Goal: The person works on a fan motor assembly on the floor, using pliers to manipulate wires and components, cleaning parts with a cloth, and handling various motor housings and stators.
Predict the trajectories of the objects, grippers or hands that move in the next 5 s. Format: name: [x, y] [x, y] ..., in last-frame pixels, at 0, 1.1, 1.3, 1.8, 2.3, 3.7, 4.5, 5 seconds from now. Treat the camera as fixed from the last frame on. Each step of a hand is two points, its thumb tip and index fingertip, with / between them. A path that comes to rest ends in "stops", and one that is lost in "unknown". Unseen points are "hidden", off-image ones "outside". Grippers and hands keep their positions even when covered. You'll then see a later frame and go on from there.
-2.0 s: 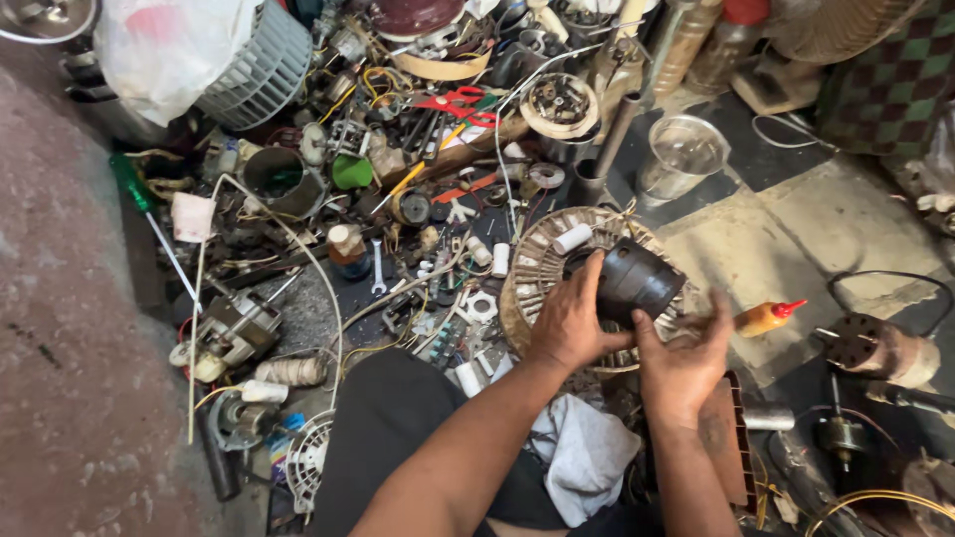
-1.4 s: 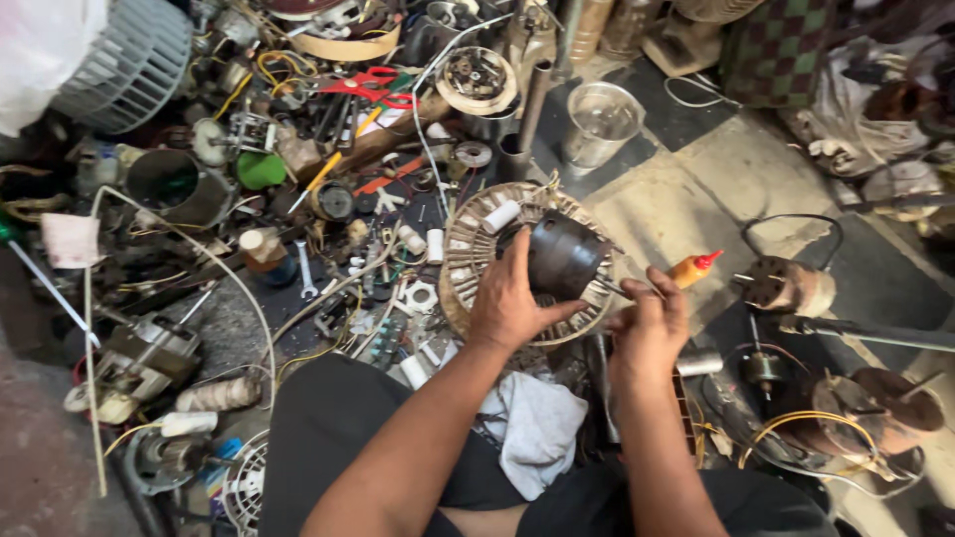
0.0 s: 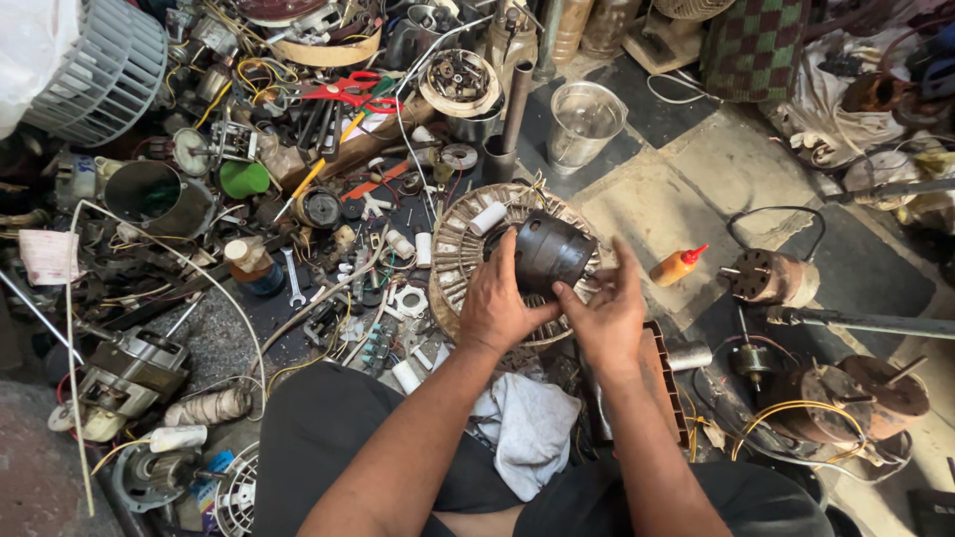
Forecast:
black cylindrical fan motor with wired capacitor: [551, 255] [551, 254] [551, 255] [551, 255] [555, 248] [557, 249] [549, 227] [541, 222]
left hand: [563, 307]/[507, 226] [563, 307]/[506, 226] [563, 307]/[507, 226] [566, 305]/[503, 225] [574, 302]/[511, 221] [573, 303]/[511, 221] [353, 299]/[338, 276] [417, 196]/[416, 202]
right hand: [558, 290]/[612, 238] [560, 291]/[618, 240] [560, 290]/[608, 237] [586, 254]/[589, 267] [591, 250]/[599, 262] [593, 251]/[606, 249] [547, 192]/[569, 187] [545, 190]/[561, 190]

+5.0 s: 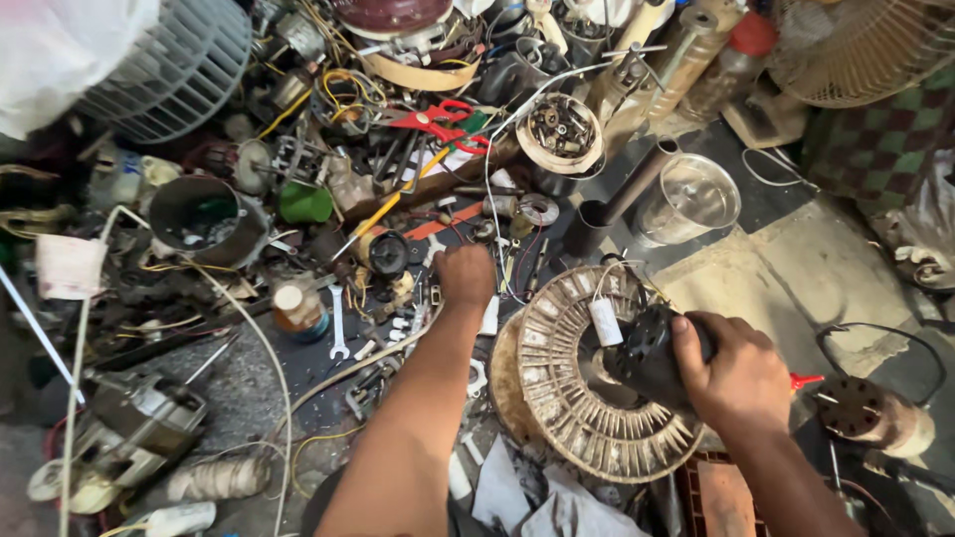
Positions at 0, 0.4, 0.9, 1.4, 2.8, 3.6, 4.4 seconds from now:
black cylindrical fan motor with wired capacitor: [661, 358] [663, 356] [677, 335] [641, 364] [643, 379] [648, 374] [647, 368]
left hand: [483, 261]/[480, 266] [473, 267]/[469, 267] [492, 405]/[482, 366] [415, 392]/[408, 369] [408, 356]/[400, 346] [345, 325]/[340, 295] [367, 418]/[362, 411]
right hand: [680, 324]/[691, 319] [683, 324]/[692, 320] [699, 291]/[697, 305] [660, 317]/[674, 322] [666, 328]/[674, 326] [673, 328]/[678, 329] [675, 318]/[677, 324]

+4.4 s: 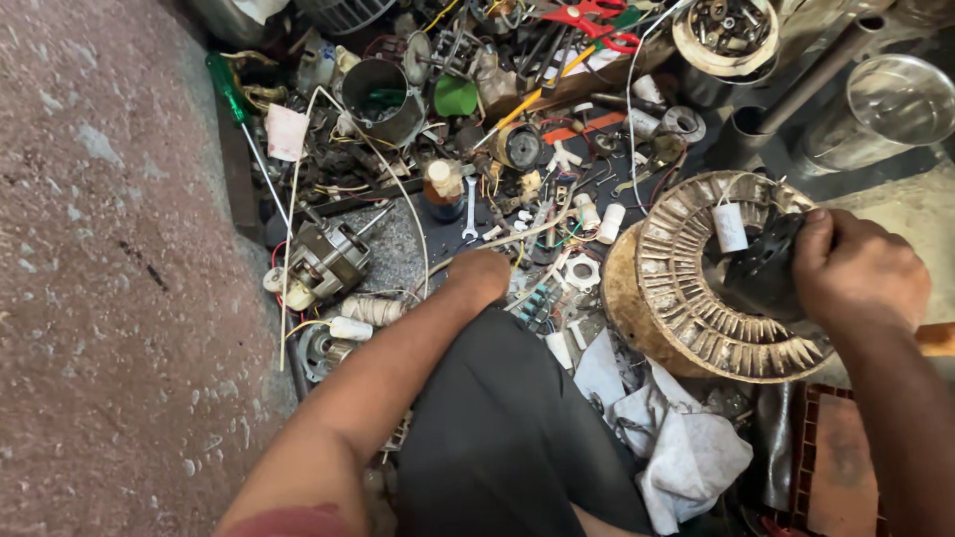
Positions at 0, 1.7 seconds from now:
left hand: [498, 283]/[494, 279] [290, 281]/[299, 268]
right hand: [820, 215]/[823, 229] [794, 227]/[804, 233]

